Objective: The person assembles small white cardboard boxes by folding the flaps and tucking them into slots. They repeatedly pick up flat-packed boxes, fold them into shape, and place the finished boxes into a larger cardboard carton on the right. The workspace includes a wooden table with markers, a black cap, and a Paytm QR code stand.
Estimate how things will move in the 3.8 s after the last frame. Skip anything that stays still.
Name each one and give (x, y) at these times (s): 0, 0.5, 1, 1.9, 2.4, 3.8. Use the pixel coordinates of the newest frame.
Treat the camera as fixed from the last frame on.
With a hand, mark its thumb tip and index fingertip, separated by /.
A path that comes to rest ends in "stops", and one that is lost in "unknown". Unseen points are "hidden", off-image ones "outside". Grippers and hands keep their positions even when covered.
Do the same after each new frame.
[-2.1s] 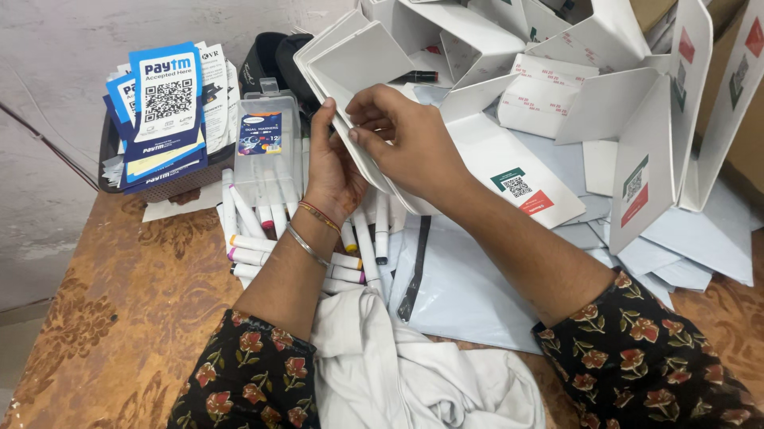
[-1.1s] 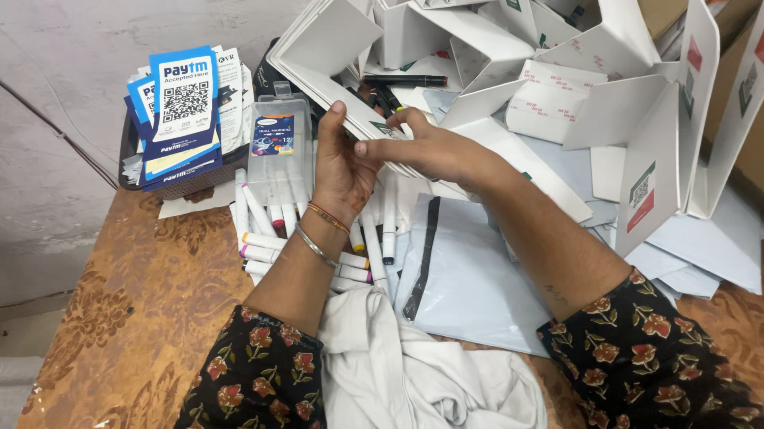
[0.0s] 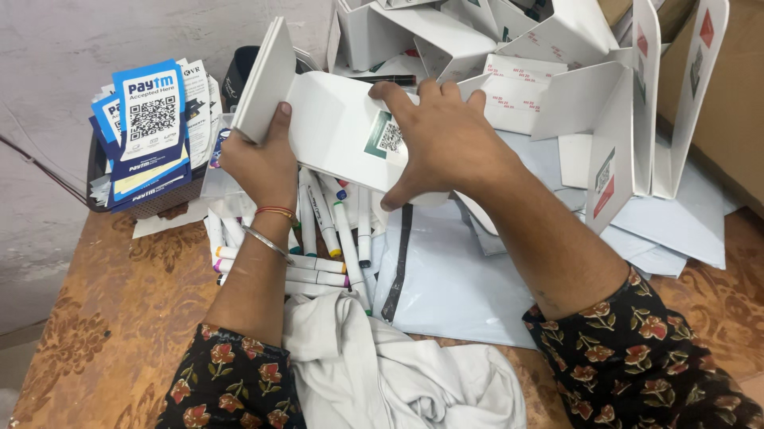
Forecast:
stack of white folded QR stands: (332, 125) (378, 84) (375, 117) (373, 91) outside outside
left hand: (287, 103)/(268, 112) (319, 118)/(269, 80) (329, 138)/(320, 108) (192, 50)/(96, 10) outside outside
right hand: (393, 208)/(380, 93) (414, 130)/(438, 95) (410, 162)/(427, 130) (414, 137)/(435, 111) outside outside

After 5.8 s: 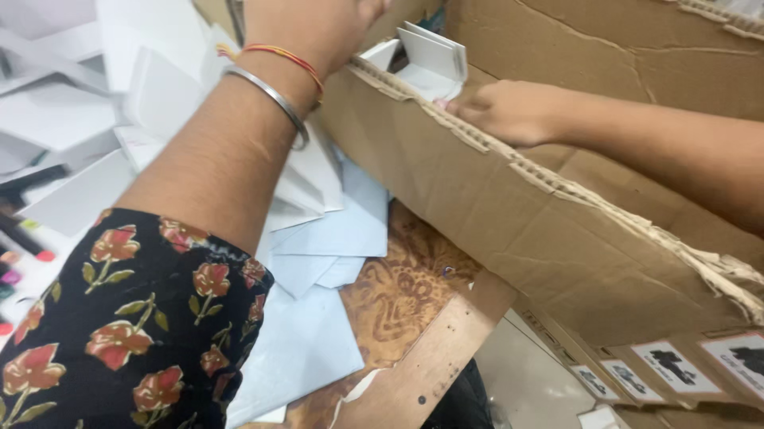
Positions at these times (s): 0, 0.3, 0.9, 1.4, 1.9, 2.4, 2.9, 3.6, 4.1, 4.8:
left hand: (378, 2)/(349, 2) (331, 69)/(269, 72) outside outside outside outside outside outside outside outside
right hand: (453, 126)/(457, 119) (447, 170)/(454, 139) (253, 188)/(267, 132) (9, 281)/outside (68, 213)/(46, 196) outside outside outside outside outside

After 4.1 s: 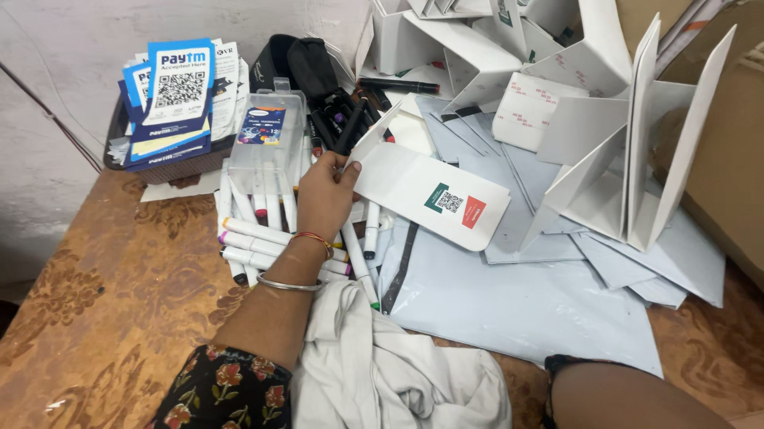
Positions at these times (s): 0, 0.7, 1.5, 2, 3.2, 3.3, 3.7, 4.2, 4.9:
white folded QR stand: (420, 188) (417, 190) (395, 168) (396, 174) (363, 164) (365, 164) (363, 162) (348, 160) (353, 163)
white folded QR stand: (466, 54) (466, 54) (466, 54) (466, 54) (466, 54) (460, 56) (452, 57) (516, 54) (478, 117)
left hand: (359, 166)/(355, 170) (355, 163)/(350, 168) (346, 163)/(343, 158) (343, 163)/(342, 159) (328, 134)/(367, 143) (331, 136)/(369, 143) (330, 133)/(363, 144) (300, 132)/(357, 135) (307, 133)/(363, 141)
right hand: (427, 270)/(418, 208) (423, 109)/(439, 42) (365, 218)/(382, 158) (405, 233)/(390, 169) (421, 142)/(450, 100) (426, 141)/(459, 95) (454, 95)/(510, 73) (531, 86)/(518, 73) (420, 107)/(459, 85)

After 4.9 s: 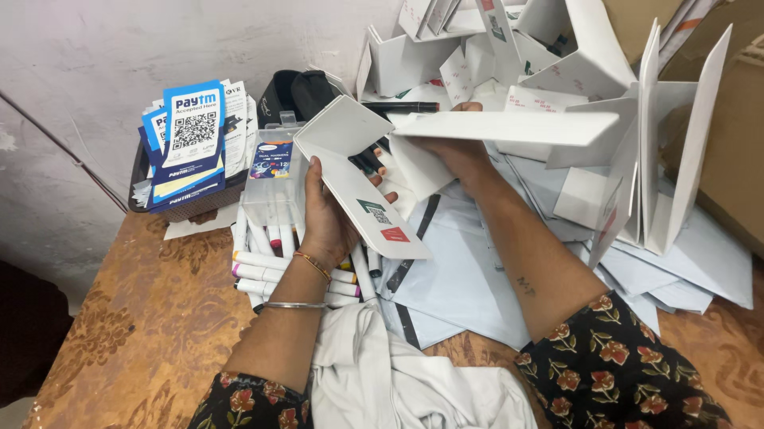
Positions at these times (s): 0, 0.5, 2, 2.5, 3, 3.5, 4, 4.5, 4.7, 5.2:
white folded QR stand: (356, 185) (385, 229) (298, 140) (322, 152) (322, 151) (324, 151) (320, 159) (334, 188) (347, 183) hidden
white folded QR stand: (477, 129) (412, 224) (304, 136) (323, 149) (319, 146) (323, 148) (320, 154) hidden hidden hidden
white folded QR stand: (501, 36) (501, 36) (501, 36) (501, 36) (487, 5) (400, 41) (443, 115) (318, 152) (305, 152) (282, 155)
left hand: (309, 161)/(364, 163) (340, 161)/(388, 165) (313, 163)/(319, 143) (333, 165)/(340, 154) (335, 165)/(347, 154) (321, 159)/(353, 159) (308, 158)/(342, 157) (250, 165)/(304, 140) (271, 164)/(305, 144) (283, 160)/(316, 149)
right hand: (415, 126)/(452, 102) (362, 148)/(365, 101) (361, 225)/(346, 165) (392, 135)/(412, 126) (479, 35)/outside (428, 56)/(419, 45) (484, 100)/(556, 57) (400, 182)/(414, 146) (415, 179)/(399, 158) (407, 196)/(370, 171)

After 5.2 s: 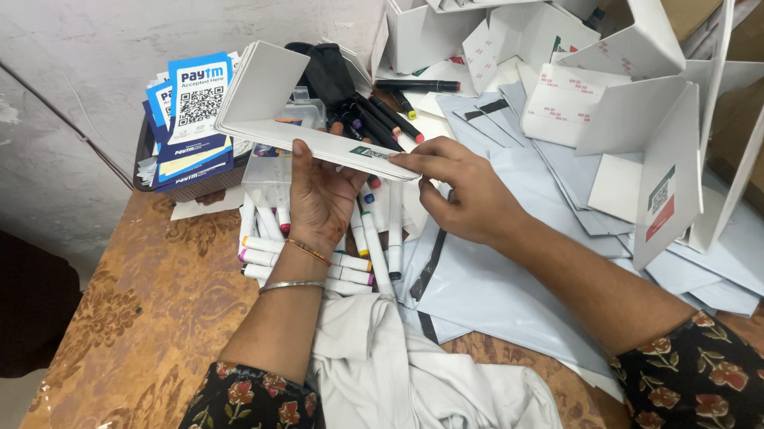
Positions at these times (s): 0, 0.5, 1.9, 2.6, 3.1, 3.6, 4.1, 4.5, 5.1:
white folded QR stand: (304, 137) (313, 139) (319, 129) (327, 135) (313, 134) (252, 110) hidden hidden hidden
white folded QR stand: (627, 48) (627, 48) (627, 48) (649, 24) (381, 93) (343, 108) (370, 148) (341, 125) (325, 126)
left hand: (298, 143)/(332, 132) (321, 147)/(339, 131) (339, 147)/(353, 145) (346, 142)/(368, 150) (337, 143)/(365, 146) (305, 153)/(353, 138) (380, 176)/(387, 152) (352, 151)/(363, 130) (353, 152)/(356, 127)
right hand: (431, 188)/(393, 159) (418, 207)/(393, 170) (402, 192)/(384, 172) (602, 38)/(612, 32) (415, 88)/(427, 117) (342, 199)/(332, 160) (379, 133)/(349, 103) (416, 229)/(394, 158) (404, 217)/(370, 144)

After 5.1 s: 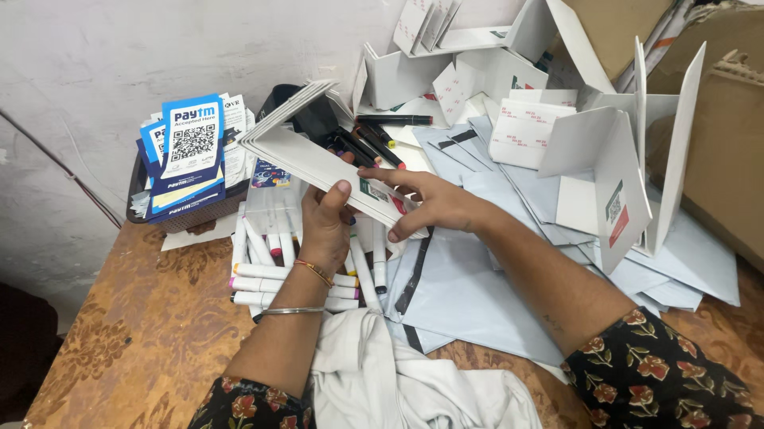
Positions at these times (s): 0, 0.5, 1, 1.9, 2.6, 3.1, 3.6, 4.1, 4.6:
white folded QR stand: (322, 161) (314, 138) (335, 143) (331, 160) (332, 161) (328, 168) (326, 169) (335, 168) hidden
white folded QR stand: (528, 133) (528, 133) (528, 133) (472, 156) (421, 126) (480, 78) (484, 72) (525, 68) (388, 200)
white folded QR stand: hidden hidden hidden hidden hidden (414, 181) (421, 181) (425, 193) hidden
left hand: (346, 183)/(346, 160) (287, 180)/(340, 165) (318, 168)/(359, 184) (331, 177)/(351, 180) (321, 182)/(353, 175) (327, 192)/(343, 167) (323, 188)/(341, 172) (329, 189)/(354, 171) (336, 189)/(365, 176)
right hand: (395, 239)/(360, 175) (368, 194)/(352, 183) (351, 190)/(365, 225) (471, 126)/(471, 114) (450, 85)/(469, 94) (527, 50)/(563, 7) (539, 29)/(542, 4) (678, 3)/outside (407, 115)/(404, 104)

